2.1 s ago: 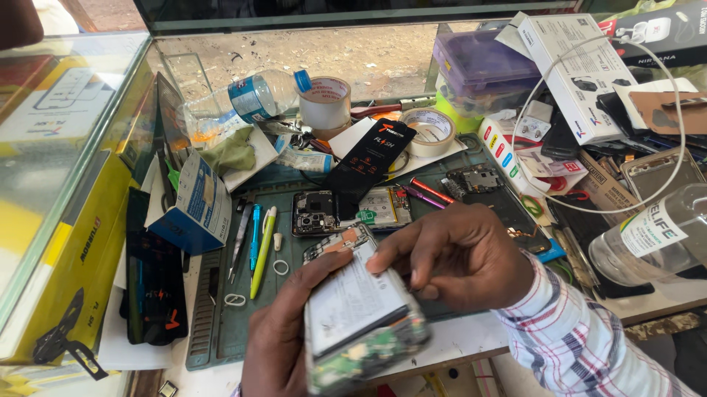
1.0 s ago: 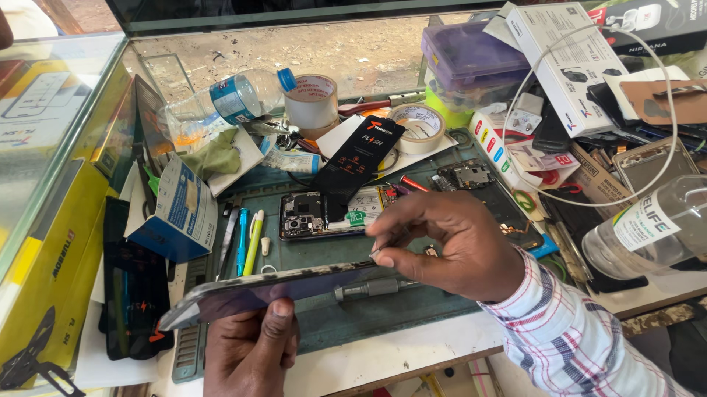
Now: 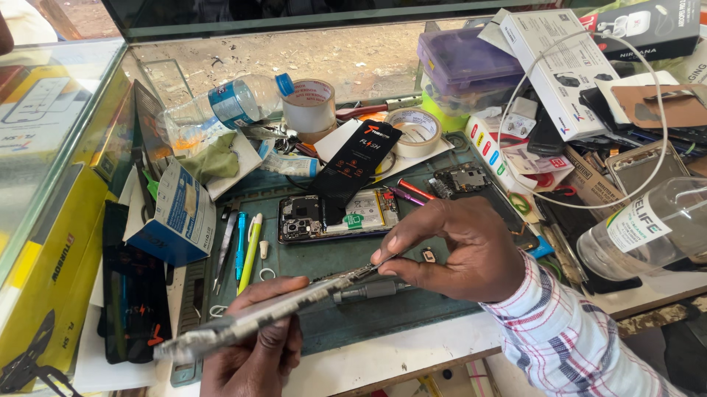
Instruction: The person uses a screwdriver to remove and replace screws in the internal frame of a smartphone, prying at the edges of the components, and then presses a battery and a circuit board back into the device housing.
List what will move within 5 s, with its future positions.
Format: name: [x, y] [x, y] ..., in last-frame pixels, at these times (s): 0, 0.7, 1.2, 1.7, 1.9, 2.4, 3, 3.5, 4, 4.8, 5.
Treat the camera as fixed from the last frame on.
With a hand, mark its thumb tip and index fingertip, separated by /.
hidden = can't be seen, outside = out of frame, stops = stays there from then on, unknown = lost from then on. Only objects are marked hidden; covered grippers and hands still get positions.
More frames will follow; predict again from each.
vivo smartphone with back cover removed: [276, 310] [283, 320] [289, 328] [282, 321] [276, 320] [269, 304] [263, 285] [265, 272] [260, 287] [283, 338] [282, 340]
left hand: [282, 313]/[295, 292] [277, 320]/[291, 290] [298, 282]/[327, 298] [295, 315]/[300, 285] [290, 313]/[299, 288] [282, 303]/[301, 283] [270, 303]/[292, 303] [266, 296]/[282, 329] [267, 305]/[291, 299] [294, 287]/[326, 302] [298, 288]/[329, 298]
right hand: [391, 267]/[401, 245] [393, 273]/[402, 247] [392, 278]/[400, 256] [383, 277]/[387, 259] [382, 277]/[402, 255] [380, 274]/[396, 255] [380, 277]/[390, 249] [375, 272]/[382, 237] [379, 272]/[391, 244] [393, 314]/[418, 311] [389, 317]/[414, 312]

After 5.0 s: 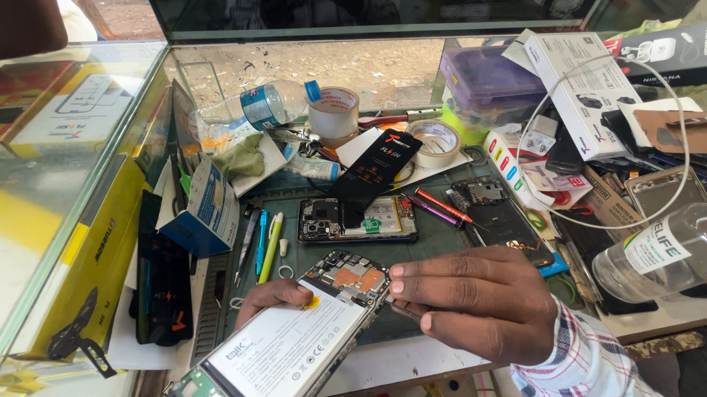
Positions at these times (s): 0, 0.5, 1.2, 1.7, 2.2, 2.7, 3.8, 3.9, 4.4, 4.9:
vivo smartphone with back cover removed: [300, 335] [303, 336] [318, 314] [318, 309] [295, 322] [288, 300] [300, 330] [296, 328] [312, 237] [313, 234]
left hand: [315, 288]/[344, 300] [318, 290]/[339, 287] [315, 317]/[301, 280] [298, 261]/[310, 260] [293, 305]/[304, 268] [293, 307]/[283, 276] [302, 320]/[314, 292] [310, 325]/[322, 294] [307, 247]/[307, 288] [308, 219]/[319, 260]
right hand: [409, 317]/[435, 313] [419, 320]/[441, 316] [417, 259]/[421, 245] [401, 243]/[401, 232] [405, 257]/[407, 242] [404, 274]/[407, 258] [406, 290]/[402, 278] [405, 295]/[397, 279] [407, 258]/[411, 236] [394, 272]/[385, 262]

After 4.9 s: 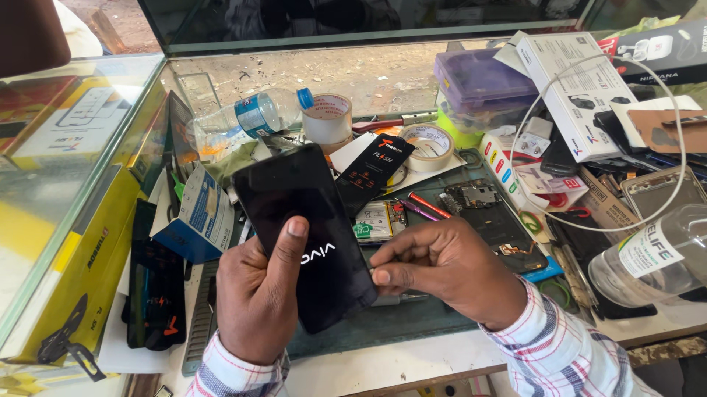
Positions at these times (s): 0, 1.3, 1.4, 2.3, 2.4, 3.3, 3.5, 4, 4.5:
vivo smartphone with back cover removed: [305, 238] [304, 260] [302, 259] [299, 263] [296, 264] stops
left hand: [298, 223]/[310, 263] [301, 249]/[294, 300] [298, 249]/[301, 295] [287, 254]/[300, 297] [283, 255]/[295, 300] [285, 268]/[294, 314] [293, 265]/[289, 322] [293, 259]/[296, 307] [287, 259]/[298, 304]
right hand: [386, 275]/[378, 266] [382, 289]/[371, 282] [382, 287]/[371, 281] [387, 288]/[374, 284] [386, 289]/[375, 282] [386, 298]/[376, 288] [386, 294]/[376, 286] [385, 293]/[371, 282] [386, 292]/[368, 285]

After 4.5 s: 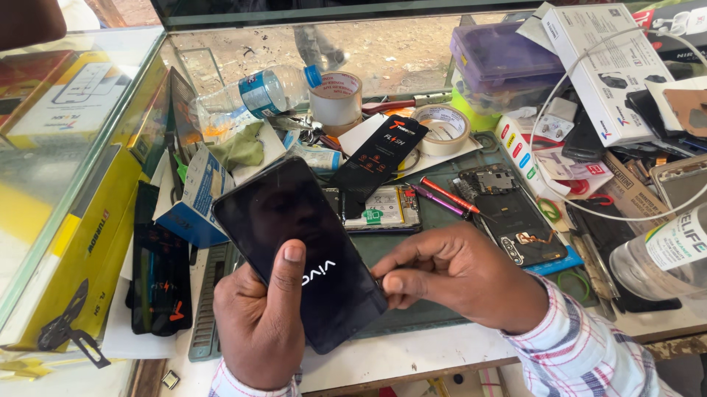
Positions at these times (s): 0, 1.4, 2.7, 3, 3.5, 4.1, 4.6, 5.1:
vivo smartphone with back cover removed: [299, 254] [316, 261] [394, 329] [392, 334] [382, 334] [375, 338] [373, 328] [375, 328]
left hand: [293, 248]/[304, 294] [309, 259]/[309, 303] [360, 322]/[387, 258] [374, 328]/[388, 260] [369, 330]/[389, 263] [364, 327]/[392, 265] [359, 314]/[380, 252] [363, 320]/[382, 255]
right hand: [396, 282]/[376, 275] [400, 295]/[387, 294] [420, 263]/[408, 234] [415, 265]/[402, 236] [418, 263]/[405, 249] [416, 272]/[404, 259] [410, 265]/[400, 227] [413, 254]/[398, 226]

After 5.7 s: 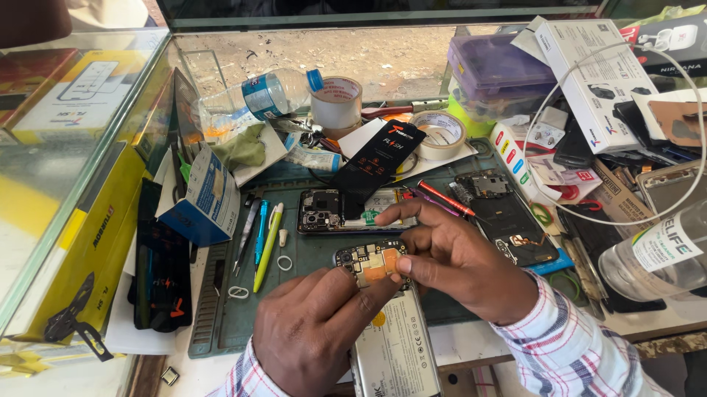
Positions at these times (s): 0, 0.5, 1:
vivo smartphone with back cover removed: [388, 328] [395, 329] [388, 267]
left hand: [372, 314]/[394, 276] [368, 303]/[382, 260] [378, 284]/[339, 205]
right hand: [402, 263]/[380, 223] [401, 260]/[383, 226] [429, 219]/[435, 172]

